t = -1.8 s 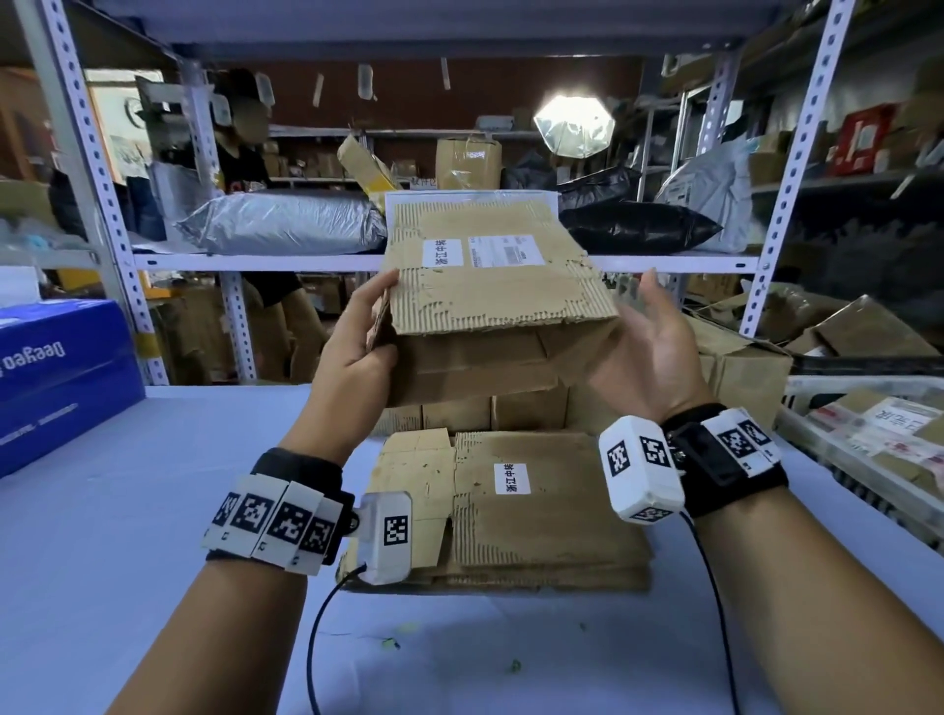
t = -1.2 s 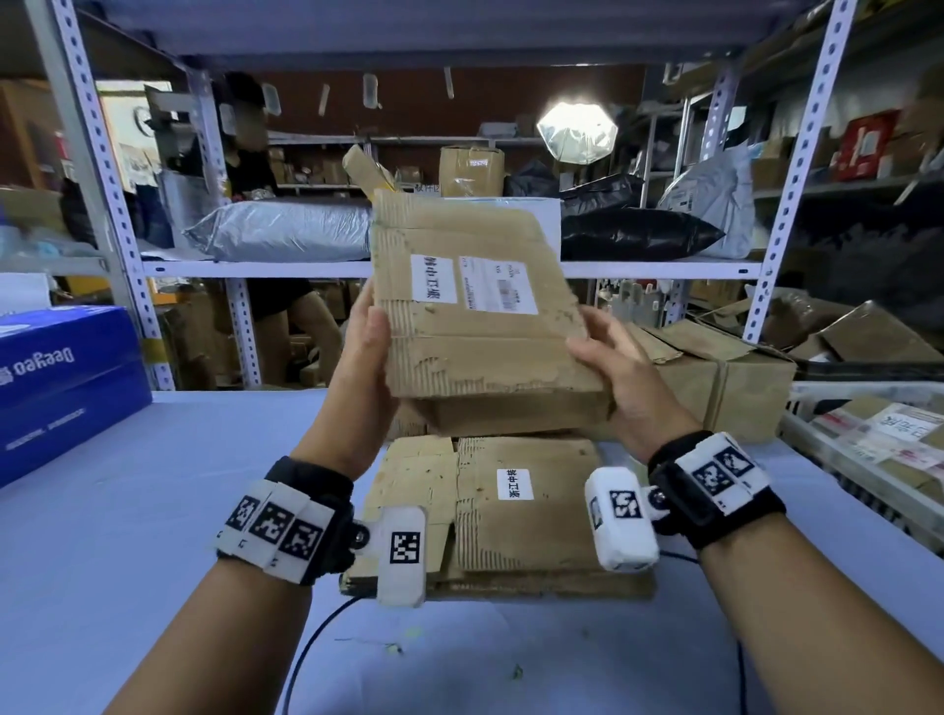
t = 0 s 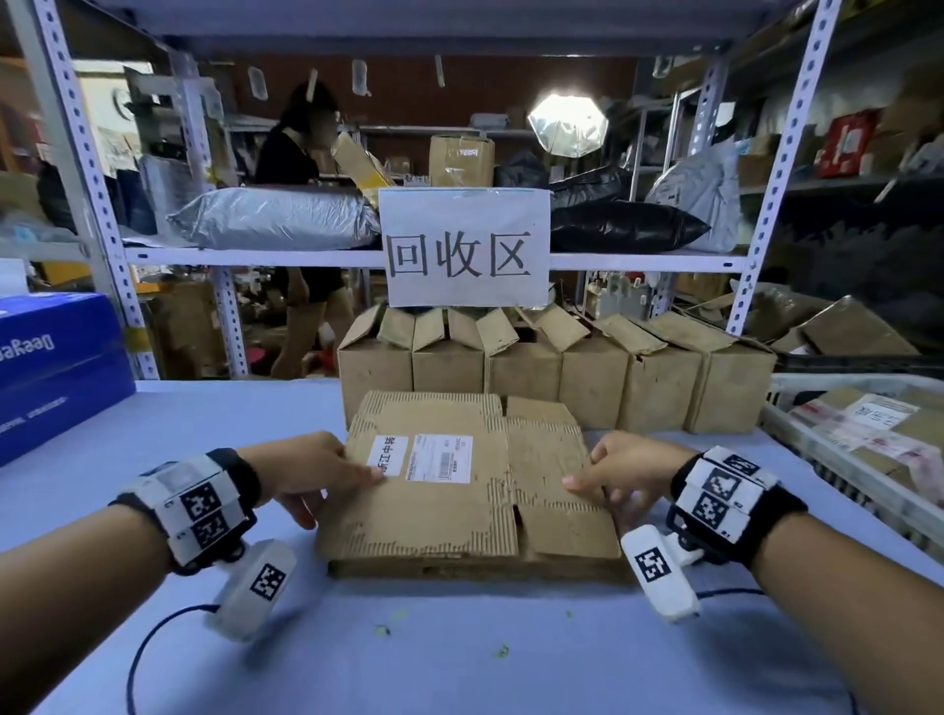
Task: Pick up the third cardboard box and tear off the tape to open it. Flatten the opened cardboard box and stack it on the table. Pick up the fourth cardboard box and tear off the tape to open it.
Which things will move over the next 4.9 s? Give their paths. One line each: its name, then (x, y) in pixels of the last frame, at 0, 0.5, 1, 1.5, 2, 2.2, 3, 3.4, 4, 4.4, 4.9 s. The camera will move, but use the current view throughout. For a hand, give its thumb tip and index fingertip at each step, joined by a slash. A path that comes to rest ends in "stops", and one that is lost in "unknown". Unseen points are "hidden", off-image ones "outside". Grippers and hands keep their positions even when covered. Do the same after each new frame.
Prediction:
brown cardboard box with dark and white labels: (375, 376) (375, 376) (375, 376) (369, 360) (363, 315) (404, 302) (483, 344) (516, 353) (492, 339) (486, 319) (494, 304)
left hand: (381, 474)/(352, 485) (397, 486)/(343, 502) (373, 347)/(356, 335) (334, 314)/(334, 322) (302, 297)/(305, 274) (336, 329)/(284, 258) (422, 371)/(386, 294) (415, 386)/(436, 308) (405, 351)/(402, 292) (354, 324)/(376, 302) (381, 333)/(405, 350)
right hand: (558, 487)/(585, 490) (578, 478)/(593, 466) (409, 336)/(423, 334) (372, 334)/(407, 331) (426, 291)/(420, 298) (502, 313)/(489, 317) (527, 348)/(586, 273) (554, 354)/(628, 283) (641, 305)/(589, 290) (591, 339)/(596, 317) (568, 375)/(571, 324)

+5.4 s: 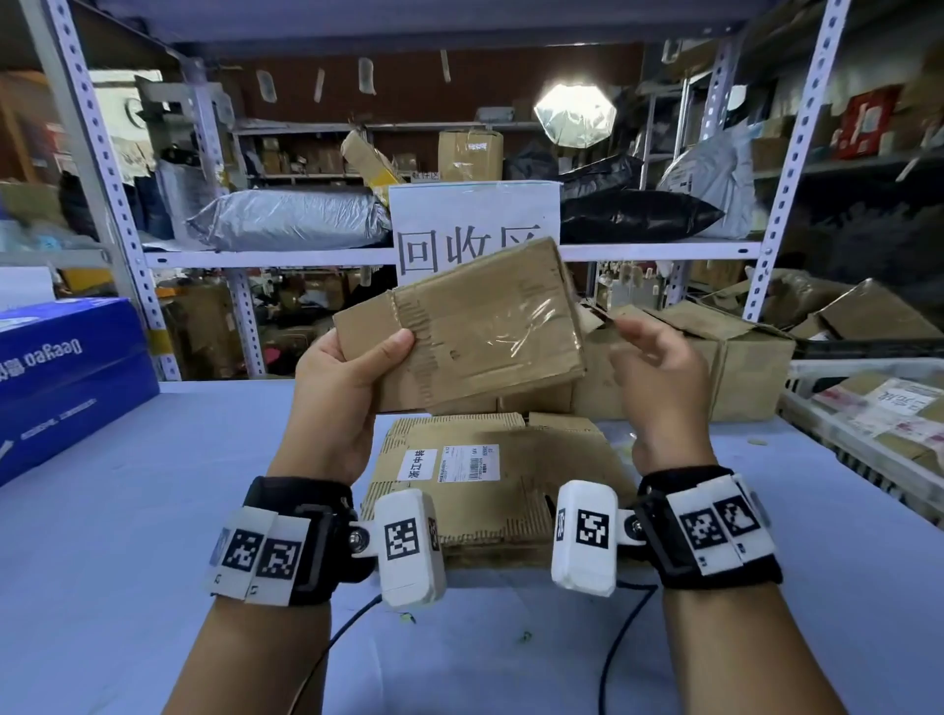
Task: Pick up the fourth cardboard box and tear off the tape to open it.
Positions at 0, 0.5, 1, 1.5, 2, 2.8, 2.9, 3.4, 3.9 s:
brown cardboard box with dark and white labels: (469, 327) (484, 370) (488, 370) (495, 367) (482, 366) (474, 368) stops
strip of clear packing tape: (534, 321) (539, 364) (546, 363) (561, 361) (548, 360) (555, 362) (563, 364) stops
left hand: (407, 339)/(399, 322) (449, 366)/(437, 350) (450, 361)/(435, 345) (463, 357)/(450, 338) (448, 353)/(431, 339) (437, 355)/(419, 341) (430, 353)/(411, 339) (426, 349)/(407, 334) (433, 352)/(414, 339)
right hand: (610, 342)/(613, 316) (495, 365)/(560, 344) (561, 340)/(575, 352) (520, 352)/(577, 342) (548, 334)/(566, 334) (551, 353)/(545, 343) (572, 349)/(557, 336) (569, 340)/(563, 326) (534, 361)/(538, 343)

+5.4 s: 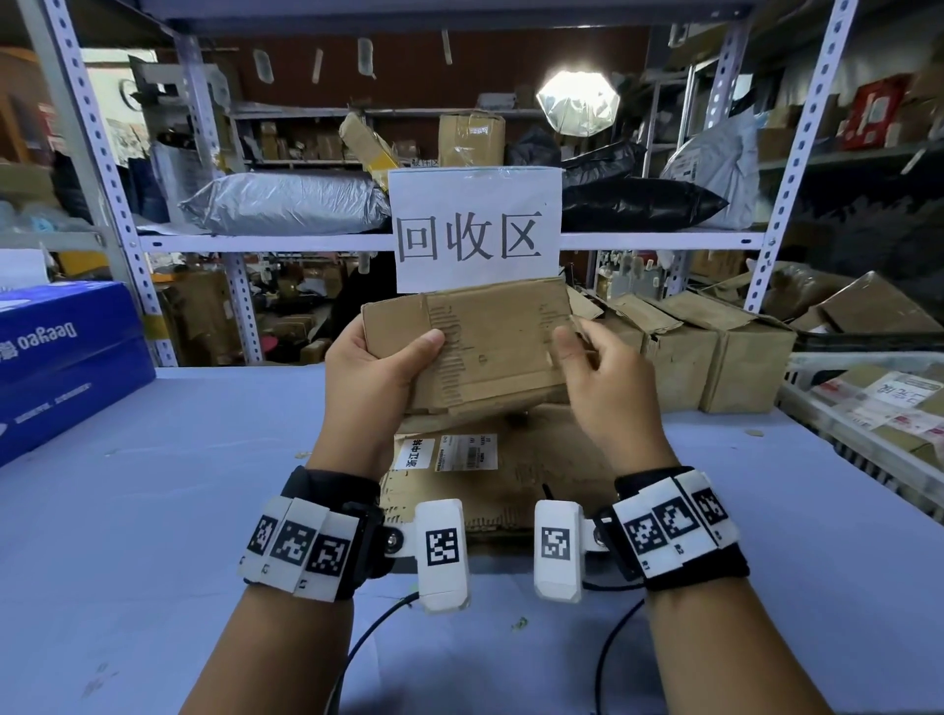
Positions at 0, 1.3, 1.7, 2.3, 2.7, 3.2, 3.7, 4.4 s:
brown cardboard box with dark and white labels: (472, 348) (509, 329) (534, 341) (519, 344) stops
strip of clear packing tape: (572, 333) (623, 300) (600, 288) (549, 331) (538, 335) (532, 348) (538, 319) (538, 325)
left hand: (437, 336)/(417, 322) (424, 319)/(402, 304) (527, 340)/(497, 256) (506, 400)/(446, 245) (510, 398)/(446, 252) (509, 404)/(452, 253) (518, 393)/(453, 243) (518, 402)/(454, 256)
right hand: (548, 329)/(564, 315) (677, 282)/(625, 294) (636, 269)/(601, 256) (576, 304)/(576, 300) (554, 310)/(583, 375) (524, 337)/(565, 389) (534, 317)/(550, 276) (546, 320)/(543, 330)

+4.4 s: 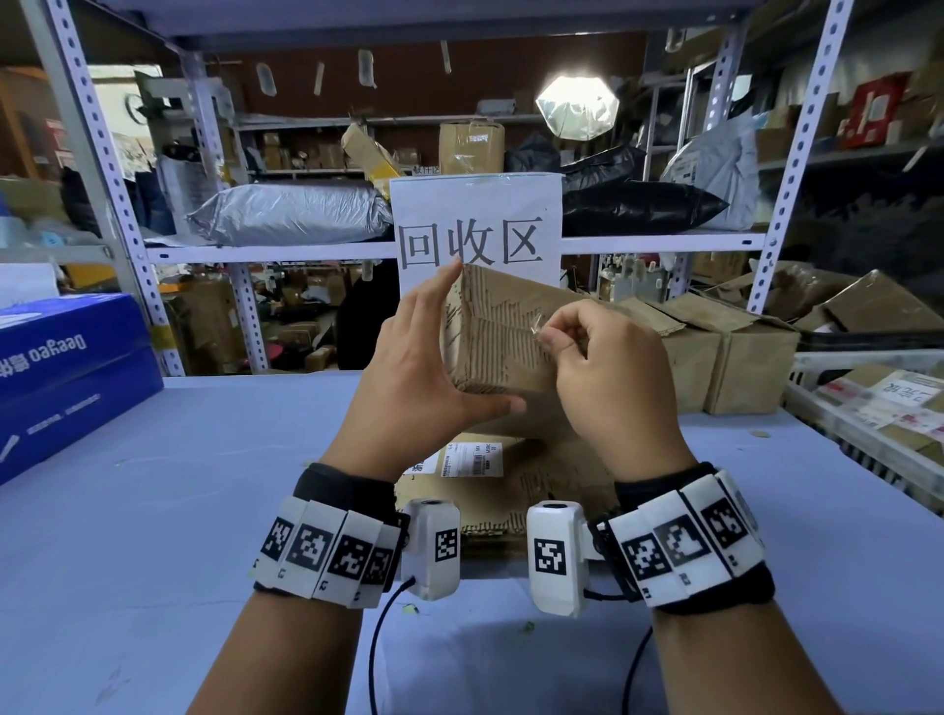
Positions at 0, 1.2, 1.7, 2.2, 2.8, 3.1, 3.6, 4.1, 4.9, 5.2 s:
brown cardboard box with dark and white labels: (524, 351) (521, 359) (523, 358) (518, 358) (519, 361) (518, 361) (524, 359) (514, 361) (467, 357) (451, 369)
strip of clear packing tape: (540, 330) (554, 349) (555, 341) (573, 339) (577, 345) (591, 340) (597, 341) (596, 347) (545, 344) (548, 351)
left hand: (521, 407)/(456, 264) (506, 414)/(446, 271) (511, 406)/(450, 268) (503, 401)/(435, 274) (504, 404)/(439, 277) (503, 403)/(437, 278) (508, 401)/(443, 277) (493, 405)/(430, 279) (510, 413)/(505, 299) (495, 431)/(478, 315)
right hand: (547, 325)/(544, 335) (551, 337)/(556, 354) (553, 329)/(573, 347) (581, 328)/(585, 335) (575, 335)/(583, 346) (601, 329)/(590, 344) (609, 326)/(611, 365) (622, 336)/(588, 333) (540, 343)/(553, 323) (560, 337)/(559, 345)

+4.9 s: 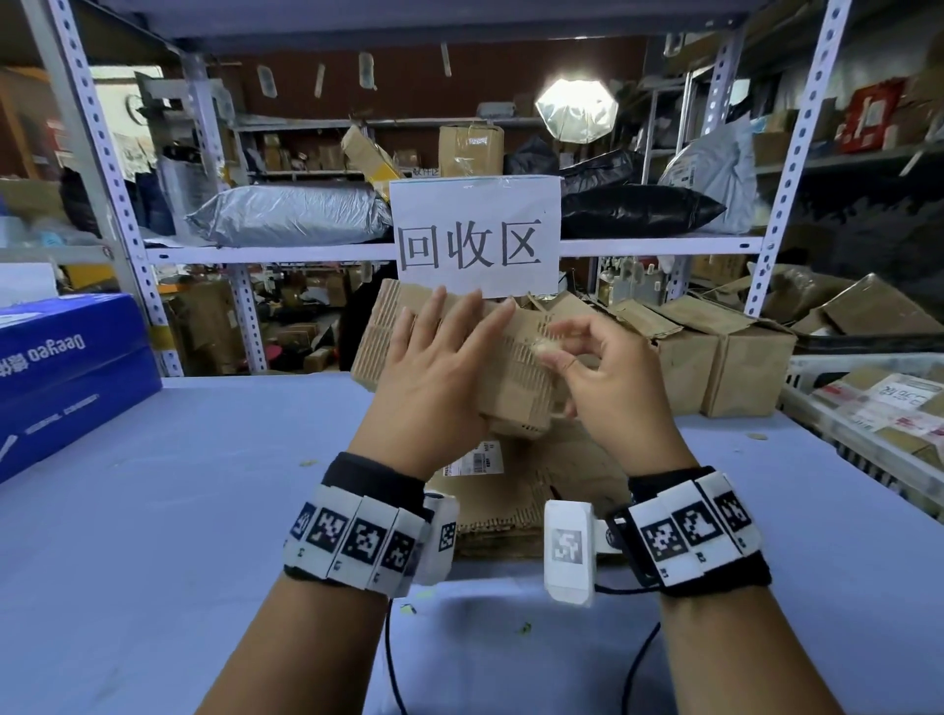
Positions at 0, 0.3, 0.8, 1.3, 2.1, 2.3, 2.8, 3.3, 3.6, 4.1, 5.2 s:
brown cardboard box with dark and white labels: (465, 358) (448, 371) (444, 375) (444, 373) (469, 364) (471, 366) (475, 372) (467, 370) (461, 369) (447, 374) (480, 363)
strip of clear packing tape: (543, 346) (545, 353) (540, 367) (536, 359) (562, 358) (563, 362) (566, 367) (560, 376) (554, 372) (538, 380) (585, 371)
left hand: (507, 414)/(503, 301) (493, 433)/(476, 317) (493, 432)/(473, 319) (488, 430)/(467, 317) (507, 425)/(479, 301) (509, 429)/(481, 301) (508, 437)/(491, 314) (504, 432)/(482, 306) (504, 428)/(473, 304) (486, 432)/(460, 305) (510, 426)/(495, 296)
right hand: (537, 345)/(550, 325) (558, 339)/(556, 347) (524, 368)/(542, 366) (545, 359)/(536, 341) (573, 350)/(569, 351) (574, 353)/(574, 355) (561, 346)/(562, 377) (568, 370)/(567, 366) (577, 372)/(556, 367) (534, 383)/(543, 379) (590, 347)/(574, 366)

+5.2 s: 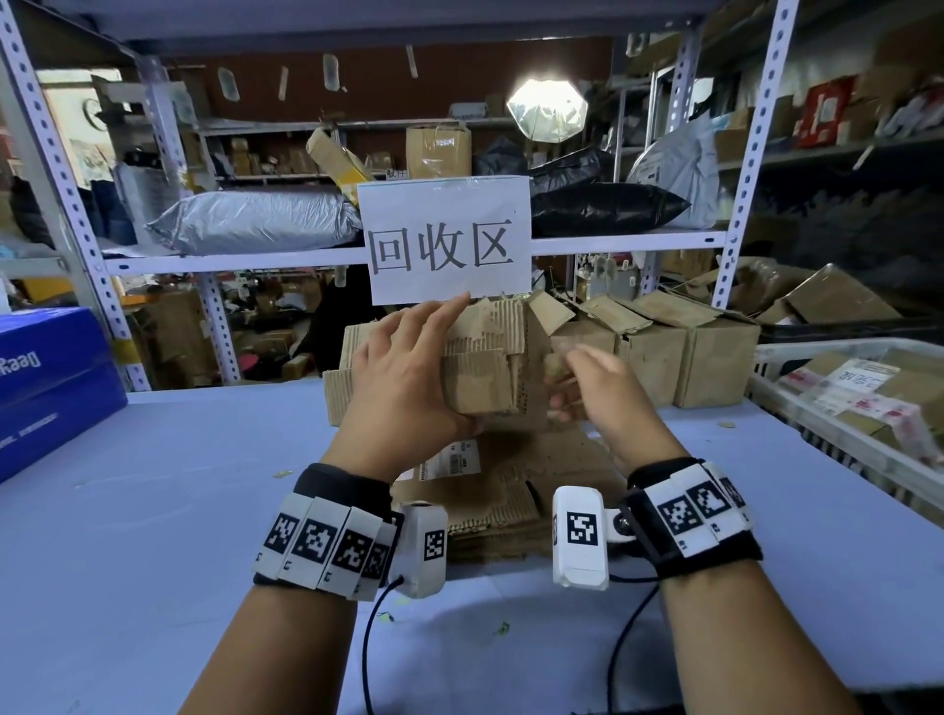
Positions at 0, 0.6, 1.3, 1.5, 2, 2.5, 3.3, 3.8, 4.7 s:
brown cardboard box with dark and white labels: (450, 366) (458, 368) (441, 352) (424, 353) (421, 281) (485, 252) (463, 264) (494, 249) (472, 279)
strip of clear packing tape: (555, 369) (614, 441) hidden hidden hidden hidden hidden hidden hidden
left hand: (483, 427)/(462, 298) (496, 430)/(472, 299) (468, 407)/(424, 287) (462, 413)/(418, 288) (322, 288)/(340, 282) (423, 347)/(373, 259) (376, 260)/(380, 255) (406, 355)/(381, 249) (409, 347)/(405, 302)
right hand: (559, 345)/(544, 364) (628, 428)/(626, 437) (477, 354)/(482, 278) (473, 412)/(474, 279) (517, 351)/(524, 205) (565, 245)/(563, 216) (507, 333)/(550, 235) (512, 291)/(544, 245) (582, 274)/(543, 281)

